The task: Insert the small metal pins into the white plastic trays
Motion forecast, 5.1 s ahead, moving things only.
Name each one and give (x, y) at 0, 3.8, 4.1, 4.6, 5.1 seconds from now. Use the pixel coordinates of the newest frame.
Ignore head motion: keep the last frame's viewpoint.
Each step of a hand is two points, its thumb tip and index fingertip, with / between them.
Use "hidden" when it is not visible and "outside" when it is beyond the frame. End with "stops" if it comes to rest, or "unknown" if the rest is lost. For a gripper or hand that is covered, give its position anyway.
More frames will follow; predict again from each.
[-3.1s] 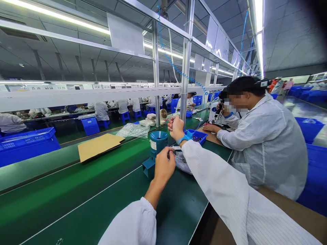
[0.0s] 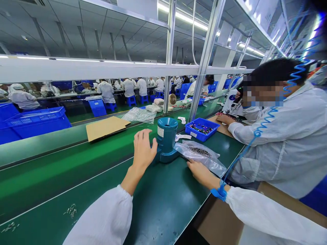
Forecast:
left hand: (154, 139)/(153, 132) (150, 147)/(155, 149) (148, 148)/(155, 150) (149, 147)/(155, 149) (152, 146)/(154, 148)
right hand: (194, 171)/(187, 170) (161, 124)/(161, 121) (156, 122)/(157, 123) (158, 120)/(158, 119) (158, 121)/(156, 120)

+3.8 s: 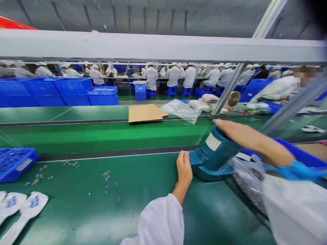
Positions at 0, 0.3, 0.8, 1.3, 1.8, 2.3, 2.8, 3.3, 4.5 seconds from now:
right hand: (213, 129)/(213, 125) (208, 125)/(206, 126) (211, 123)/(210, 121) (211, 125)/(207, 121) (211, 125)/(208, 120) stops

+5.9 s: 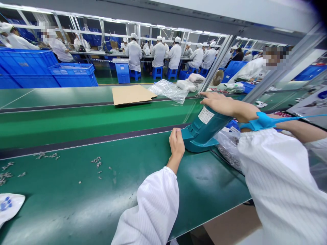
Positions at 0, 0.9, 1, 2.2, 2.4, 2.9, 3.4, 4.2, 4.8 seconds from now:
left hand: (178, 129)/(183, 132) (178, 128)/(183, 132) (178, 128)/(183, 131) (180, 127)/(182, 130) (181, 128)/(182, 130) (181, 127)/(182, 130) (181, 128)/(182, 131) (199, 128)/(196, 120) (189, 130)/(186, 121)

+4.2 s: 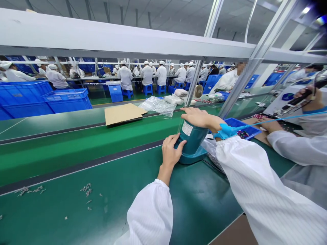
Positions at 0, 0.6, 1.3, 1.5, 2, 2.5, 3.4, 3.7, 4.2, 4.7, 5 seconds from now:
handful of small metal pins: hidden hidden hidden hidden hidden hidden hidden hidden (166, 161) (163, 161) (152, 167)
left hand: (186, 141)/(182, 134) (177, 143)/(173, 135) (167, 147)/(170, 144) (167, 147)/(169, 143) (168, 149)/(167, 144) (167, 148)/(167, 143) (165, 148)/(168, 145) (164, 148)/(168, 151) (162, 158)/(162, 153) (164, 167)/(161, 157) (151, 173)/(147, 162)

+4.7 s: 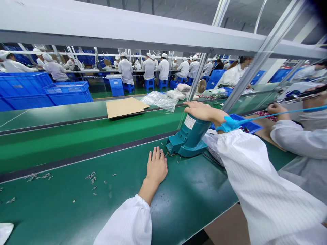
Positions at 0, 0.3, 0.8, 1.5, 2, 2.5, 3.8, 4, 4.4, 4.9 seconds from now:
handful of small metal pins: (165, 154) (153, 159) (146, 158) (140, 164) (140, 163) (137, 165) (141, 163) stops
left hand: (165, 158)/(162, 150) (153, 164)/(148, 154) (165, 160)/(163, 150) (176, 166)/(169, 153) (166, 168)/(163, 156) (164, 143)/(160, 136) (178, 139)/(169, 135) (178, 139)/(169, 135) (178, 140)/(169, 135) (184, 145)/(169, 137)

